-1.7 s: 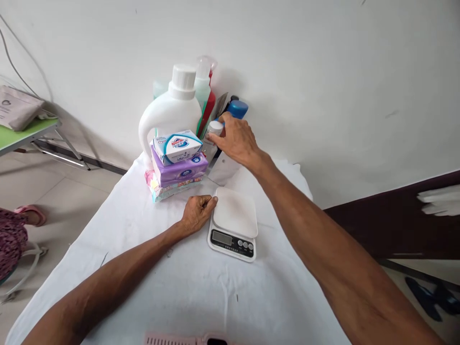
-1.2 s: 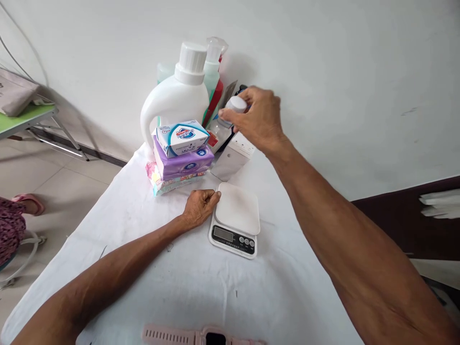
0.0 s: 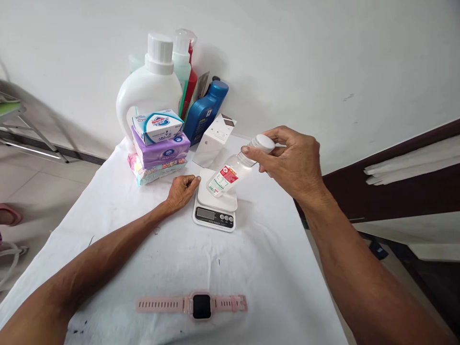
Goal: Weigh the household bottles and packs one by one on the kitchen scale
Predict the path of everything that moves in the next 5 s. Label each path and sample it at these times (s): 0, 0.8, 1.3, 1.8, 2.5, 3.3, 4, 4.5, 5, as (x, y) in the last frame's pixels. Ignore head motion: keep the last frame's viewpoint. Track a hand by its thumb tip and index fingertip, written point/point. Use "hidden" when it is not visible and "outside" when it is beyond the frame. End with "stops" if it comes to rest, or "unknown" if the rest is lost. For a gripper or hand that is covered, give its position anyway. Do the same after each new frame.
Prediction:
clear bottle with white cap and red label: (234, 170) (236, 167) (236, 167) (236, 167) (236, 167) (239, 165) (273, 124) (268, 126) (271, 116)
right hand: (241, 147)/(258, 147) (290, 148)/(270, 148) (235, 142)/(231, 154) (219, 148)/(213, 151) (263, 187)/(255, 197) (215, 182)/(228, 173) (251, 137)/(265, 136) (250, 137)/(263, 133) (253, 128)/(263, 127)

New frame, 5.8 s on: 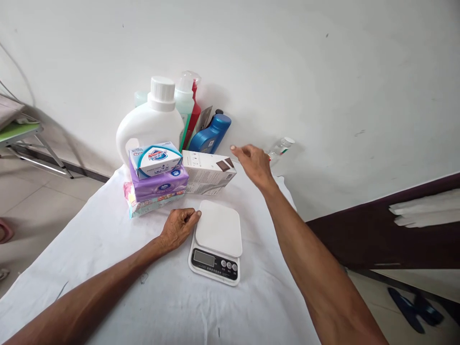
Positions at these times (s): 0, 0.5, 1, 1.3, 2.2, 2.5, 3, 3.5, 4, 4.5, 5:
blue plastic bottle: (210, 136) (210, 136) (222, 140) (255, 145) (254, 204) (256, 206) (258, 200) (258, 200) (258, 200) (255, 202) (305, 199)
right hand: (228, 146)/(232, 155) (210, 147)/(214, 133) (218, 146)/(228, 135) (252, 144)/(267, 134) (253, 205)/(269, 192) (254, 206)/(270, 188) (288, 232)/(263, 230) (283, 233)/(256, 231) (280, 232)/(256, 230) (251, 216)/(260, 194) (296, 199)/(302, 192)

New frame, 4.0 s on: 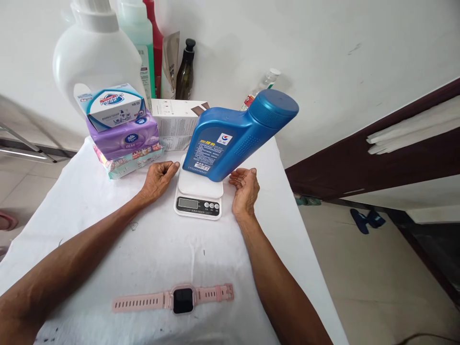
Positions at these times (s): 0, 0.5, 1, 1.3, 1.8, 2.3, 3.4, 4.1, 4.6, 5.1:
blue plastic bottle: (234, 140) (229, 136) (283, 122) (307, 120) (291, 105) (290, 100) (279, 102) stops
dark green pump bottle: (185, 74) (185, 74) (185, 74) (185, 74) (185, 74) (185, 74) (183, 80) (222, 90) (248, 123) (217, 145)
right hand: (257, 167)/(237, 172) (223, 150)/(234, 130) (269, 125)/(278, 120) (297, 119)/(318, 121) (285, 105)/(301, 105) (283, 104)/(293, 97) (180, 61)/(190, 52) (218, 69)/(231, 68) (253, 86)/(265, 89) (215, 119)/(228, 120)

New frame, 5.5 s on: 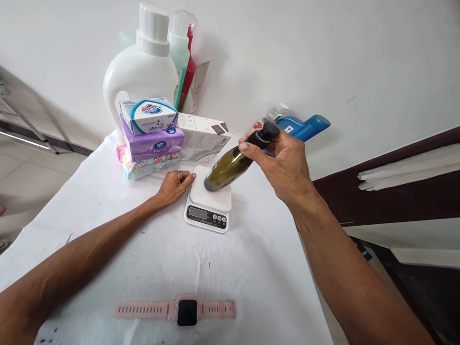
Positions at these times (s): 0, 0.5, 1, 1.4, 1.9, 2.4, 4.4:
dark green pump bottle: (235, 161) (238, 159) (238, 159) (238, 159) (238, 159) (238, 159) (271, 131)
right hand: (238, 145)/(252, 139) (297, 175)/(267, 180) (278, 198)/(251, 202) (275, 197)/(251, 203) (272, 196)/(250, 203) (227, 183)/(243, 171) (245, 141)/(268, 139)

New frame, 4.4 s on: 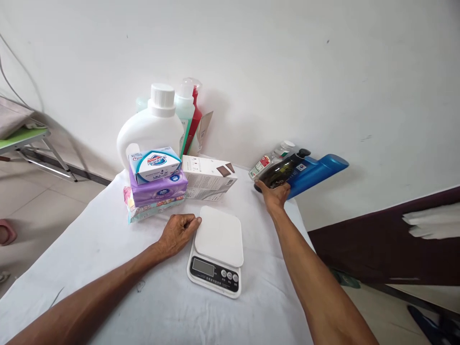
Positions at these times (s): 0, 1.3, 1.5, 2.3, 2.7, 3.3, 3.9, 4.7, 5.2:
white carton with brown squares: (208, 178) (257, 198) (255, 220) (242, 223) (242, 223) (242, 223) (230, 219) (252, 154) (251, 156)
left hand: (201, 219)/(184, 229) (199, 220)/(183, 229) (196, 217)/(181, 229) (195, 214)/(181, 228) (197, 213)/(180, 227) (198, 212)/(180, 227) (222, 238)/(205, 188) (265, 168)/(246, 140) unknown
right hand: (253, 180)/(279, 178) (273, 214)/(286, 191) (270, 243)/(285, 218) (317, 262)/(282, 246) (285, 250)/(266, 249) (283, 251)/(265, 250) (298, 251)/(266, 248) (311, 253)/(272, 253) (308, 250)/(270, 253)

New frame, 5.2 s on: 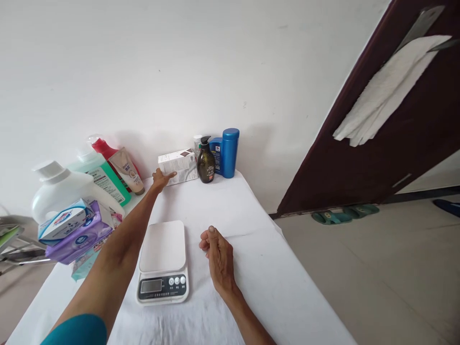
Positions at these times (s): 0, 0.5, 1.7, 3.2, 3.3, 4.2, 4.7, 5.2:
white and blue soap box: (63, 222) (63, 222) (60, 224) (159, 246) (159, 246) (159, 246) (158, 243) (173, 152)
right hand: (214, 225)/(202, 242) (209, 227)/(201, 241) (199, 229)/(198, 244) (201, 229)/(199, 245) (201, 229)/(198, 245) (200, 230)/(198, 246) (203, 228)/(199, 244) (207, 226)/(201, 244)

